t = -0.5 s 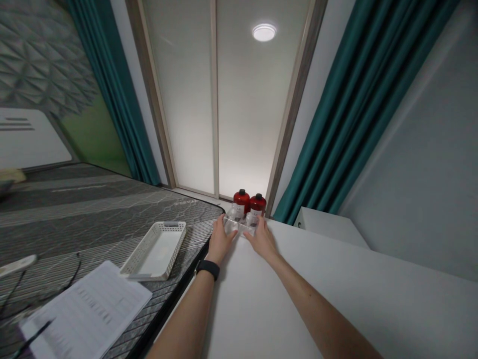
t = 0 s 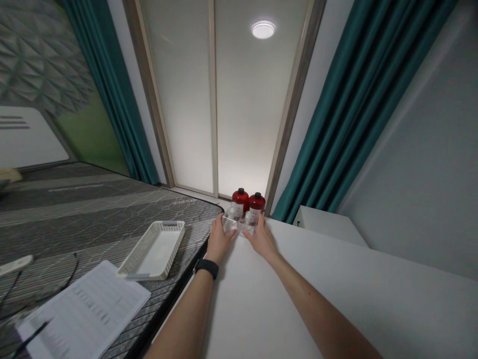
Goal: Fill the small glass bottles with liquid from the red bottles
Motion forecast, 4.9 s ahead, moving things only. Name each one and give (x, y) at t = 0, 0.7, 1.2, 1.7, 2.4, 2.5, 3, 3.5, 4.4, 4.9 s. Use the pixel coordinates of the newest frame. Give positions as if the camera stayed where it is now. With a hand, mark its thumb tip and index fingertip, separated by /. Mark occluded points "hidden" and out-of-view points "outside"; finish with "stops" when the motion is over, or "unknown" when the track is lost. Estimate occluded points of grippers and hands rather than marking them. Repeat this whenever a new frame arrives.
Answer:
left hand: (234, 229)/(224, 214) (243, 232)/(244, 220) (291, 259)/(296, 256) (298, 276)/(305, 280) (283, 261)/(288, 260) (283, 260)/(288, 261) (284, 262)/(289, 266) (284, 268)/(291, 271) stops
right hand: (245, 231)/(257, 212) (265, 239)/(273, 217) (300, 268)/(294, 255) (315, 283)/(307, 272) (318, 285)/(305, 274) (317, 285)/(304, 274) stops

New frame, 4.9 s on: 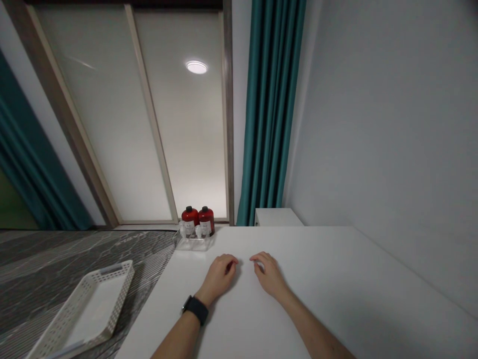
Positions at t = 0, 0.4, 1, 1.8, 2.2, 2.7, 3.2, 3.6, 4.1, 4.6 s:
small clear glass bottle: (199, 244) (199, 244) (199, 244) (199, 244) (199, 244) (199, 244) (199, 244) (198, 243) (201, 248) (205, 259)
white pump top with tube: (198, 230) (198, 230) (198, 230) (198, 230) (198, 230) (198, 230) (198, 230) (198, 232) (198, 238) (199, 252)
left hand: (233, 265)/(239, 266) (233, 264)/(239, 266) (233, 265)/(239, 266) (227, 257)/(231, 258) (209, 256)/(213, 258) (199, 257)/(204, 256) (190, 254)/(195, 250) (186, 253)/(191, 250) (186, 249)/(186, 241) (202, 252)/(202, 244)
right hand: (257, 265)/(249, 262) (257, 265)/(249, 262) (257, 265)/(249, 263) (257, 266)/(249, 263) (255, 268)/(246, 266) (245, 277)/(236, 277) (225, 274)/(216, 271) (202, 241)/(202, 232) (206, 249)/(204, 240) (216, 231)/(213, 222)

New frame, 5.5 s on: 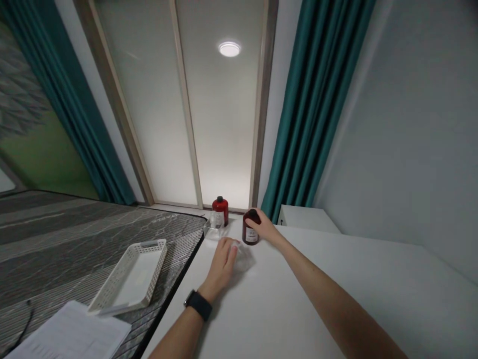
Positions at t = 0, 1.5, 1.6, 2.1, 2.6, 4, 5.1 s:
red bottle with white label: (251, 228) (297, 301) (297, 301) (291, 297) (292, 297) (296, 298) (297, 297)
black bottle cap: (252, 211) (304, 276) (303, 277) (295, 272) (297, 273) (302, 274) (303, 275)
left hand: (236, 246)/(242, 246) (307, 277)/(308, 271) (306, 278)/(309, 273) (301, 275)/(299, 275) (289, 270)/(289, 272) (285, 271)/(291, 278) (286, 270)/(292, 277)
right hand: (247, 220)/(247, 212) (312, 314)/(282, 263) (307, 314)/(282, 266) (288, 303)/(284, 272) (292, 304)/(286, 262) (305, 284)/(300, 270) (306, 284)/(303, 263)

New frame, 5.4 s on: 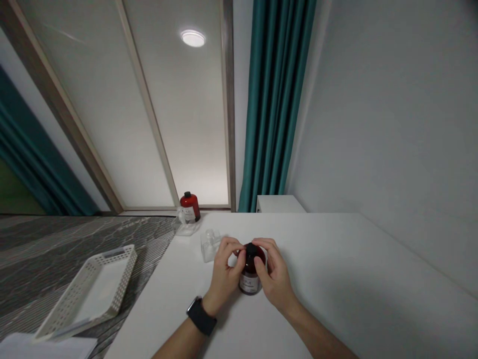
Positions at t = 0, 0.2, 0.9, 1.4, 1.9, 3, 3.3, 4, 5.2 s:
red bottle with white label: (251, 270) (250, 271) (251, 270) (250, 271) (250, 270) (248, 241) (247, 223) stops
black bottle cap: (251, 248) (251, 249) (272, 232) (282, 240) stops
left hand: (242, 250)/(246, 254) (242, 250)/(246, 254) (240, 249)/(245, 252) (238, 247)/(243, 250) (238, 248)/(244, 251) (231, 246)/(237, 251) (232, 246)/(237, 250) (230, 245)/(235, 249) (206, 237)/(206, 228)
right hand: (256, 256)/(252, 245) (254, 256)/(251, 243) (274, 236)/(276, 233) (282, 241)/(279, 232) (281, 240)/(278, 232) (249, 233)/(250, 219) (248, 215)/(250, 206) (252, 220)/(260, 207) (247, 257)/(240, 245)

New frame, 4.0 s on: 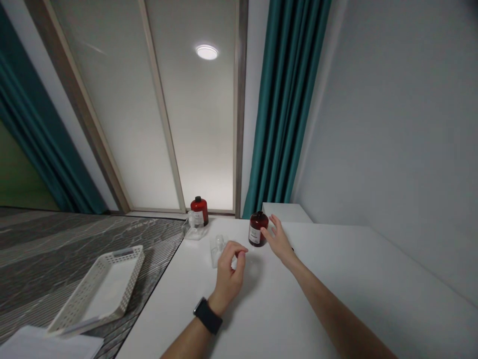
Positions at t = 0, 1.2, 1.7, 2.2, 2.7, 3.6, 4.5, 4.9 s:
small clear glass bottle: (217, 251) (217, 251) (236, 255) (248, 262) (247, 262) (249, 264) (251, 267) (250, 262)
white pump top with tube: (220, 240) (220, 240) (229, 246) (244, 256) (247, 258) (259, 259) (262, 262) (260, 258)
left hand: (242, 251)/(247, 256) (218, 242)/(217, 232) (230, 249)/(231, 245) (245, 261)/(249, 253) (244, 260)/(244, 254) (250, 276)/(246, 251) (255, 281)/(250, 253) (250, 275)/(245, 249)
right hand: (262, 228)/(269, 214) (257, 264)/(250, 251) (254, 268)/(247, 251) (247, 276)/(251, 240) (245, 274)/(249, 246) (255, 266)/(256, 244) (255, 266)/(255, 242) (262, 266)/(257, 240)

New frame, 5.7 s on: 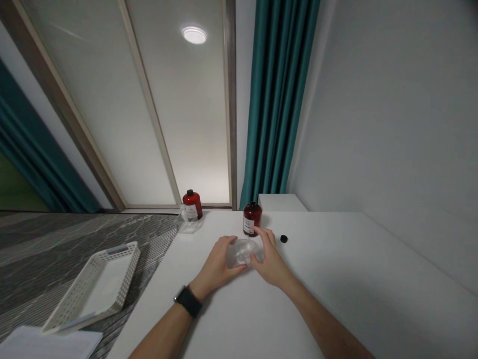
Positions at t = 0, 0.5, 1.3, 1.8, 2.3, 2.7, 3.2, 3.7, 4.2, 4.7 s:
white pump top with tube: (252, 247) (253, 249) (252, 251) (252, 251) (254, 248) (263, 241) (267, 238) (271, 238) (268, 238) (296, 230)
right hand: (254, 254)/(251, 228) (251, 258)/(245, 235) (252, 260)/(244, 236) (247, 258)/(246, 237) (253, 252)/(247, 240) (260, 240)/(258, 231) (263, 236)/(261, 231) (265, 237)/(263, 231) (262, 235)/(260, 233) (291, 228)/(296, 228)

